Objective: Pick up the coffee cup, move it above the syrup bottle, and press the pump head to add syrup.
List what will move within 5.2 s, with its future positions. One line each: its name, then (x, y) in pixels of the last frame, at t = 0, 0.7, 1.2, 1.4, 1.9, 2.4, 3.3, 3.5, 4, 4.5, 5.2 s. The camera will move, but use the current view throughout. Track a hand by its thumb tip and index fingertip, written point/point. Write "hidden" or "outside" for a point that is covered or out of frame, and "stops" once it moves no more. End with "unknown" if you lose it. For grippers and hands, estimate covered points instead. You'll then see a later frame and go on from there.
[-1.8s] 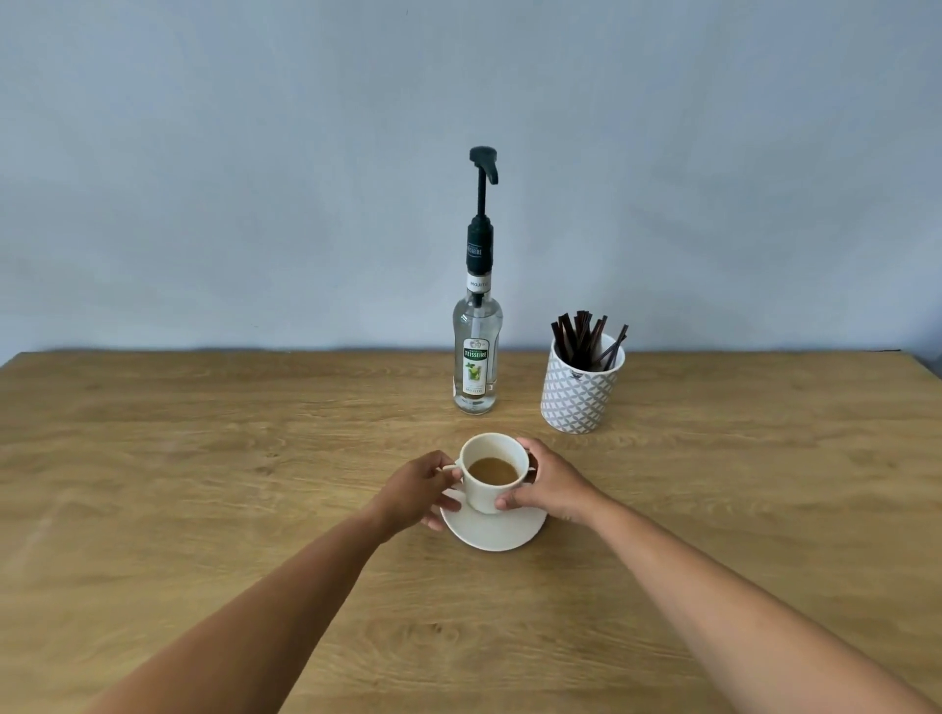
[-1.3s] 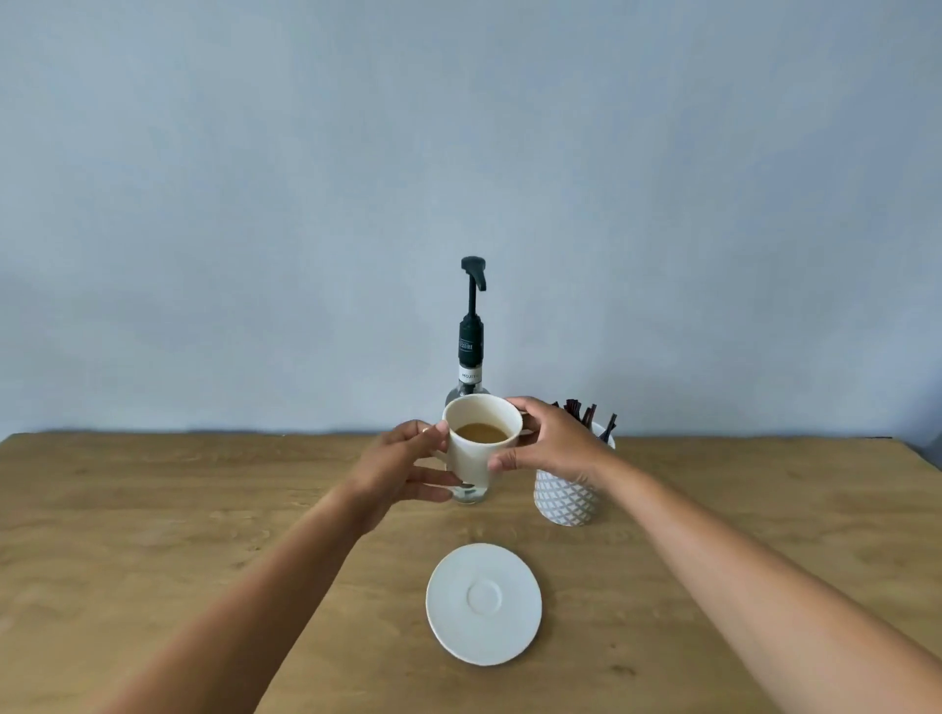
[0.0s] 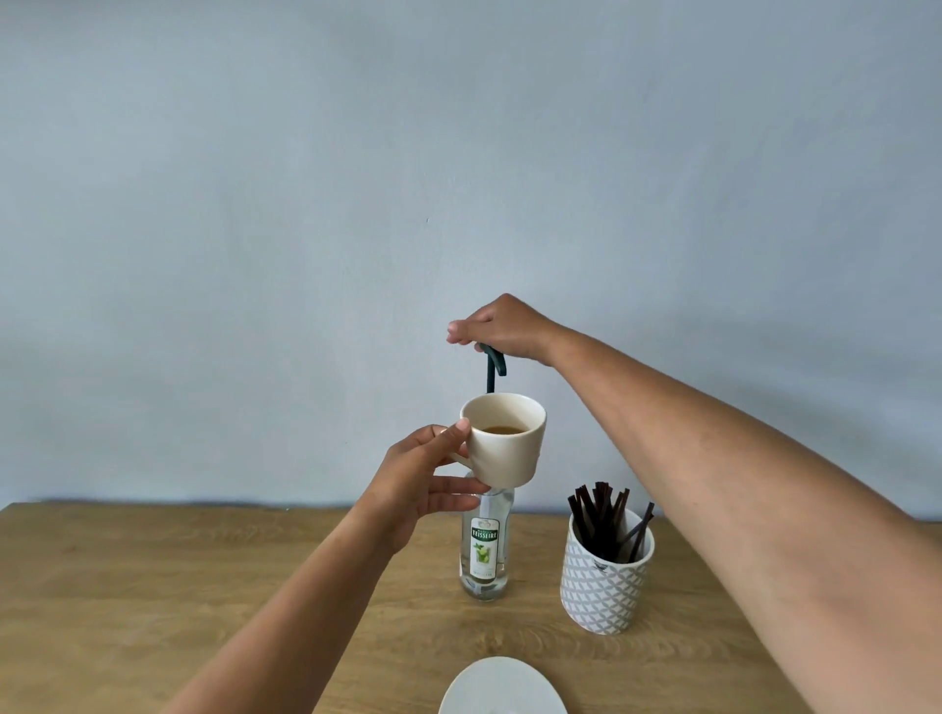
white coffee cup: (502, 439) (496, 427) (491, 428) (490, 426) stops
black syrup pump head: (493, 353) (495, 365) (491, 353) (491, 365) (495, 364) (491, 374) stops
left hand: (469, 422)/(474, 448) (461, 409)/(468, 435) (459, 413)/(459, 437) (455, 410)/(458, 434) (453, 403)/(456, 428) (456, 400)/(460, 426) (454, 403)/(457, 428) (454, 407)/(458, 433) (454, 403)/(460, 428) stops
right hand: (447, 326)/(452, 342) (456, 347)/(451, 368) (443, 328)/(454, 366) (452, 334)/(457, 373) (459, 337)/(464, 373) (463, 351)/(461, 382) (466, 354)/(462, 383) (467, 357)/(466, 382) (470, 351)/(465, 381) (462, 350)/(465, 379) (473, 352)/(466, 380)

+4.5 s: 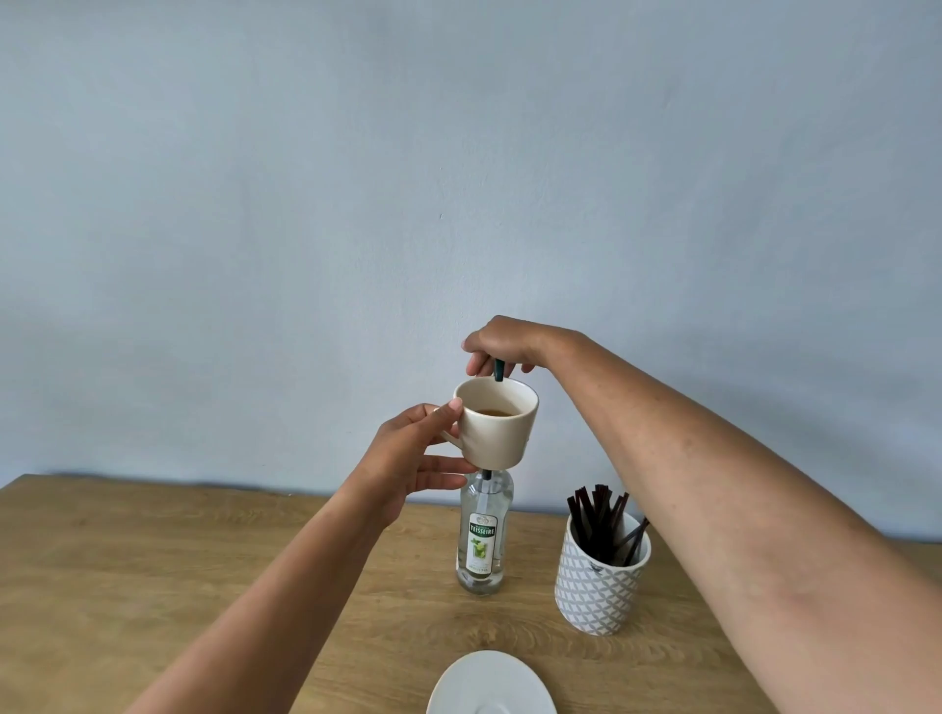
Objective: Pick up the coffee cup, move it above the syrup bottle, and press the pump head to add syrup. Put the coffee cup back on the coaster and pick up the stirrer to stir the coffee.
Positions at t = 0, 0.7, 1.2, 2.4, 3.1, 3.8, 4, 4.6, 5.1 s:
white coffee cup: (495, 421) (498, 418) (491, 419) (492, 432) (507, 601) (495, 712) stops
black syrup pump head: (499, 368) (498, 374) (501, 366) (500, 344) stops
left hand: (463, 402)/(466, 425) (464, 400)/(468, 424) (459, 400)/(460, 426) (456, 413)/(460, 438) (471, 591)/(463, 609) outside outside outside/(444, 711) outside/(444, 700)
right hand: (469, 347)/(471, 376) (480, 349)/(472, 377) (470, 347)/(475, 374) (520, 320)/(508, 356) (542, 556)/(514, 579) (530, 674)/(517, 650) (527, 676)/(512, 655) (562, 599)/(542, 584) (599, 572)/(606, 547)

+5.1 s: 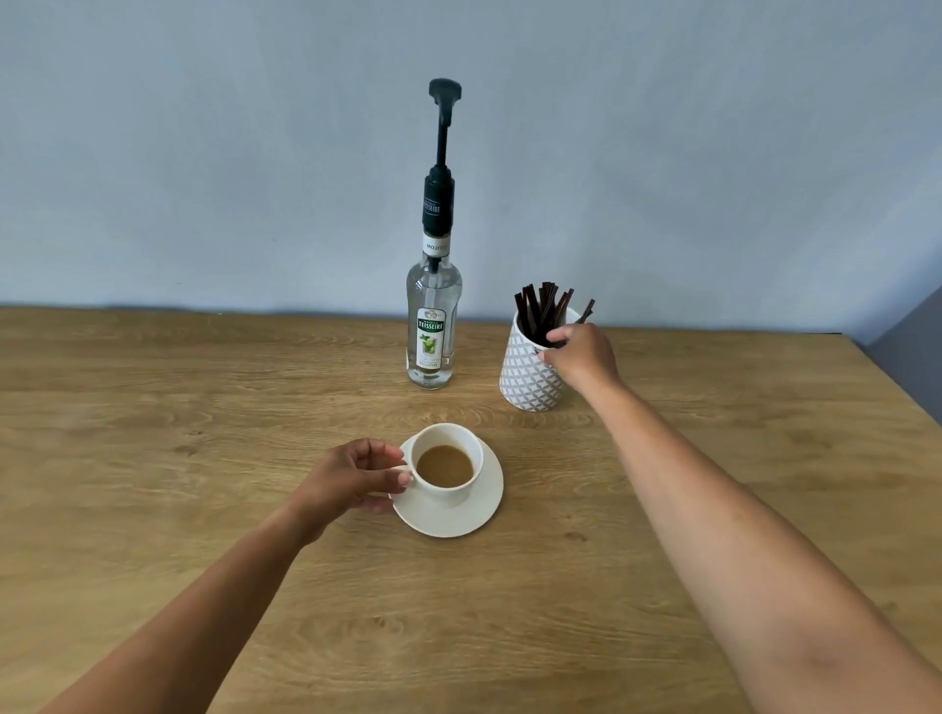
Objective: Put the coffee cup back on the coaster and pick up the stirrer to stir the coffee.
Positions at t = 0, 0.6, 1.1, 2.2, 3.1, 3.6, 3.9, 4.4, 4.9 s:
dark brown stirrer: hidden (572, 309) (487, 398) (466, 449) (481, 462) (468, 454) (465, 463) (473, 456) (470, 454)
right hand: (542, 355)/(549, 336) (580, 303)/(569, 300) (516, 369)/(507, 373) (465, 445)/(457, 448) (482, 462)/(468, 463) (471, 458)/(457, 457) (465, 464)/(452, 462) (474, 458)/(464, 454) (470, 455)/(455, 454)

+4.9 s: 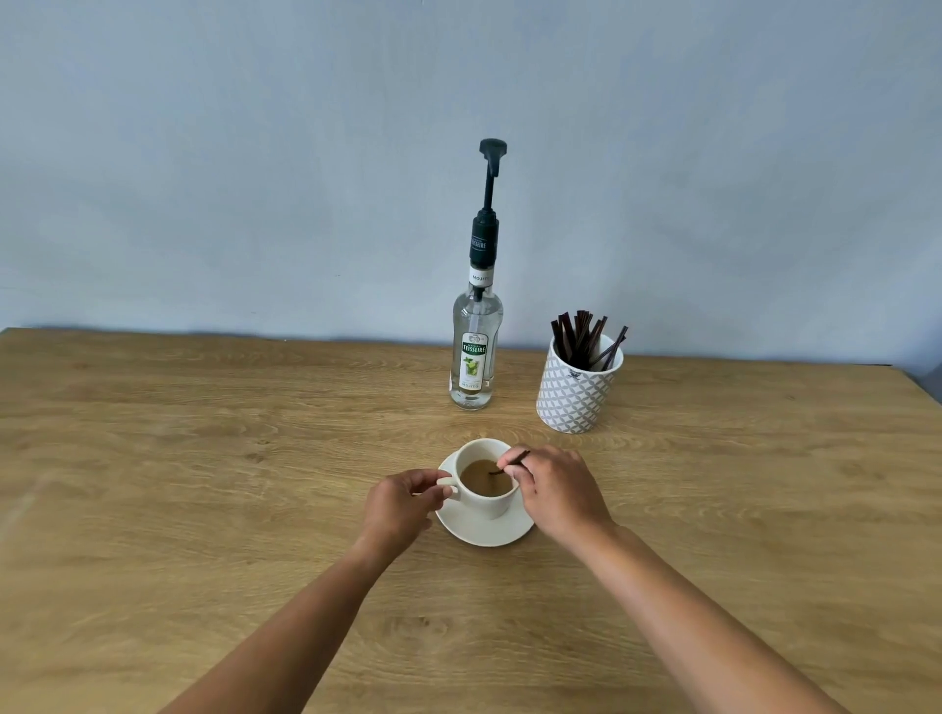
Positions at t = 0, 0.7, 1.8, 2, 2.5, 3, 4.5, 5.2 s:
dark brown stirrer: (511, 464) (508, 460) (497, 461) (511, 459) (508, 459) (490, 463) (481, 452) (486, 453)
right hand: (511, 465)/(497, 464) (509, 459)/(496, 456) (498, 460)/(486, 458) (513, 458)/(500, 456) (509, 461)/(495, 459) (493, 462)/(480, 459) (483, 447)/(472, 446) (486, 449)/(472, 449)

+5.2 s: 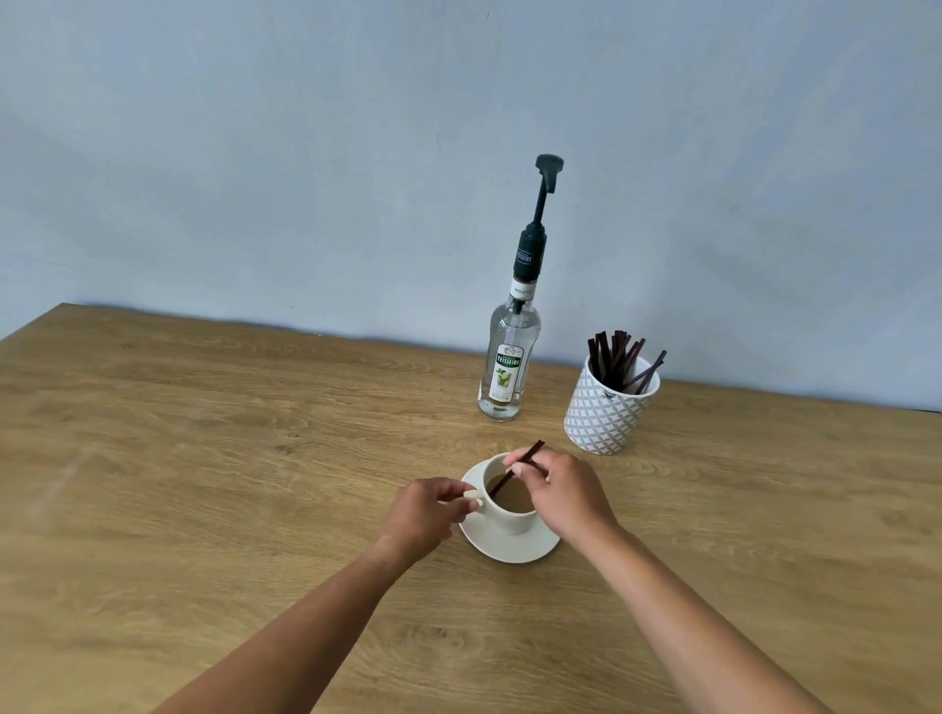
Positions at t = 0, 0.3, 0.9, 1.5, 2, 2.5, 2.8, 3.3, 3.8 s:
dark brown stirrer: (517, 468) (544, 463) (538, 472) (534, 484) (542, 481) (541, 479) (528, 483) (528, 482) (539, 486)
right hand: (517, 464)/(502, 462) (549, 454)/(534, 456) (540, 472)/(526, 470) (535, 482)/(522, 479) (543, 481)/(529, 477) (543, 478)/(528, 476) (529, 481)/(515, 480) (528, 476)/(514, 475) (543, 477)/(528, 474)

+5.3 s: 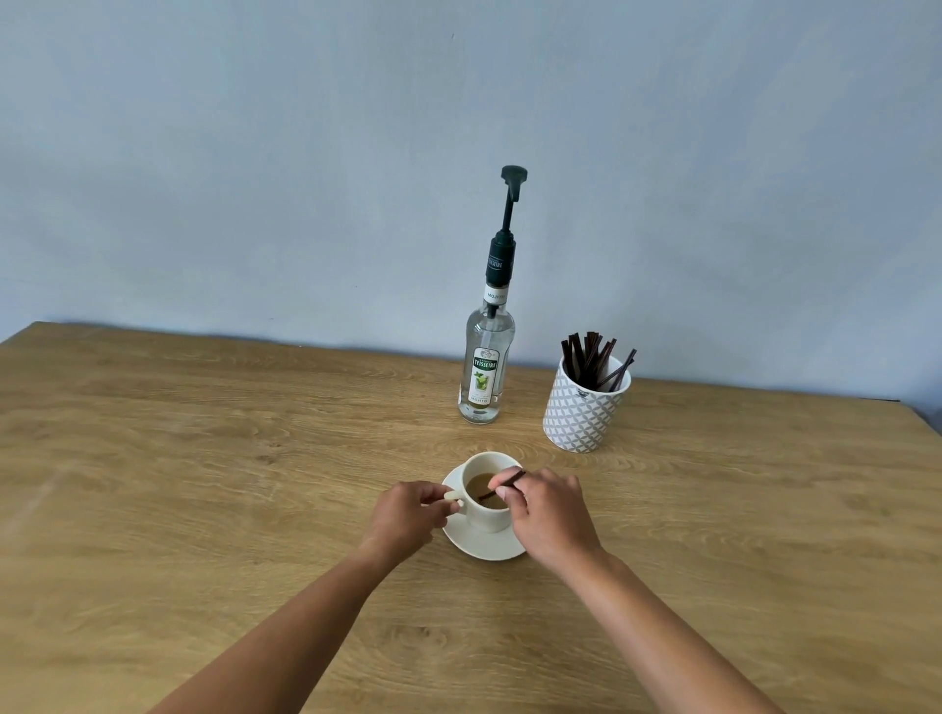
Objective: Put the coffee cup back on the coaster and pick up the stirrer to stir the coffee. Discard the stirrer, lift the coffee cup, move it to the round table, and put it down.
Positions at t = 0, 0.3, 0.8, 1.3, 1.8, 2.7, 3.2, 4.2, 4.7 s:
dark brown stirrer: (502, 486) (514, 483) (512, 487) (504, 485) (501, 487) (535, 476) (538, 499) outside outside
left hand: (455, 503)/(456, 496) (455, 504)/(456, 496) (455, 505)/(456, 497) (455, 504)/(458, 498) (457, 507)/(455, 491) (416, 540)/(412, 501) (416, 543)/(411, 506) outside/(664, 673) outside/(708, 661)
right hand: (502, 482)/(489, 480) (514, 478)/(502, 479) (510, 485)/(497, 484) (505, 482)/(489, 481) (500, 484)/(486, 481) (539, 482)/(524, 472) (543, 501)/(529, 494) outside outside

